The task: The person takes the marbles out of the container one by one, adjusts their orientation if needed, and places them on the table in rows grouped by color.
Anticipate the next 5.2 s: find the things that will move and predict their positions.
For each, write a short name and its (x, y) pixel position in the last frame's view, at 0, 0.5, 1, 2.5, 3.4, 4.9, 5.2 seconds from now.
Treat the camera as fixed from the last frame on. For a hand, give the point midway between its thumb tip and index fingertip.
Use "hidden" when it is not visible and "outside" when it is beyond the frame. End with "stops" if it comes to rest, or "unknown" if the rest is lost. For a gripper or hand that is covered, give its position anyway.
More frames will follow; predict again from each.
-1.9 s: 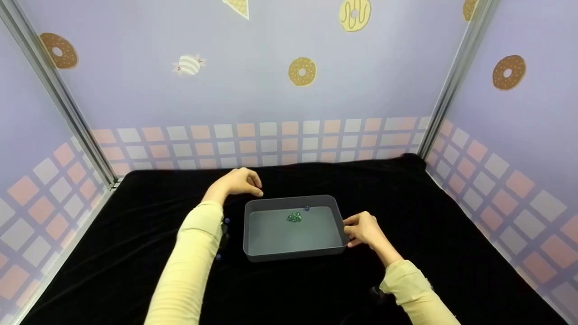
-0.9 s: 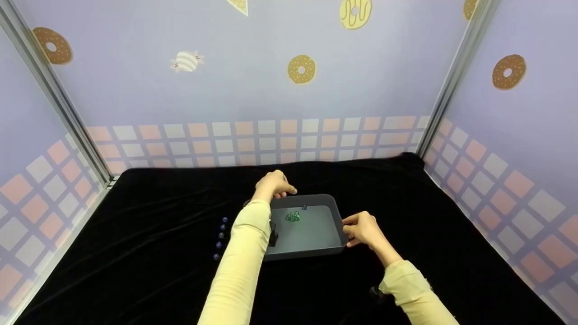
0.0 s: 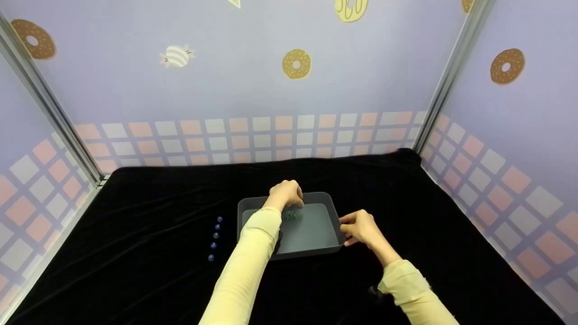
blue glass marble: hidden hidden hidden hidden hidden (228, 223) (219, 235)
left hand: (299, 199) (296, 204) (293, 208) (289, 197) (279, 193) (227, 220) (217, 231)

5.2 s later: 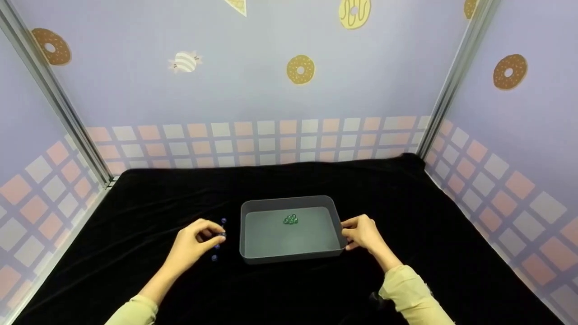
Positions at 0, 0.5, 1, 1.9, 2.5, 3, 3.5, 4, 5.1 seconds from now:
blue glass marble: (222, 235) (218, 251) (213, 265) (212, 272) stops
left hand: (221, 231) (216, 249) (213, 263) (211, 269) (209, 267) (206, 257) (207, 242) (207, 233) (219, 210)

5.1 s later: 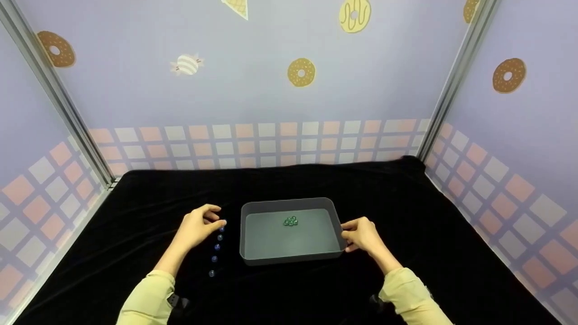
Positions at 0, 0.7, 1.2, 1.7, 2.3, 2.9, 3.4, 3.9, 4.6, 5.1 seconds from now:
left hand: (219, 211) (231, 213) (238, 219) (239, 225) stops
right hand: (339, 227) (338, 228) (338, 227) (339, 227) (338, 226) (337, 225) (338, 223) (340, 218) (339, 208) (325, 205)

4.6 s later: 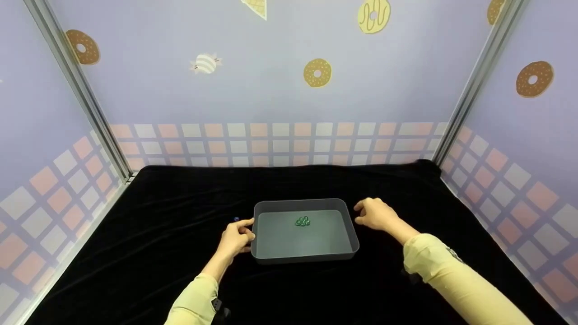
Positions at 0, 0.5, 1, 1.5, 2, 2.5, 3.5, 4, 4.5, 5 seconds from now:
right hand: (352, 210) (338, 206) (320, 211) (308, 209) (306, 212) (303, 216) (303, 218) (302, 218) (304, 216) (306, 208)

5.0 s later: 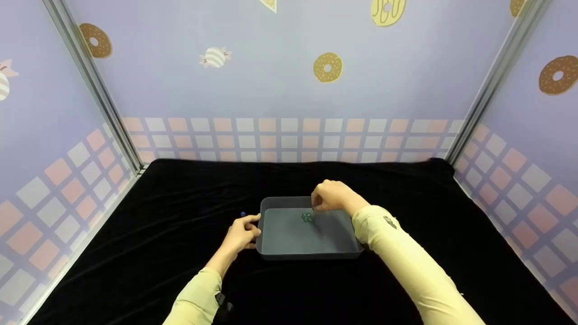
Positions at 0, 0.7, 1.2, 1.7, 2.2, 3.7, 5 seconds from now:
green glass marble: (315, 209) (321, 200) (335, 193) (351, 192) (360, 194) (372, 213) (369, 218)
right hand: (312, 205) (317, 196) (331, 189) (347, 187) (356, 190) (368, 208) (366, 214)

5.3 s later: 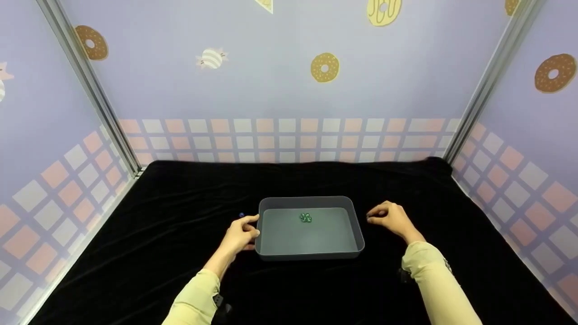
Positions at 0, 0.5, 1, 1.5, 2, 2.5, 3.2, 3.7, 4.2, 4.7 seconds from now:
right hand: (364, 214) (364, 214) (365, 213) (368, 204) (361, 187) (340, 179) (311, 193) (304, 210) (304, 215) (307, 214)

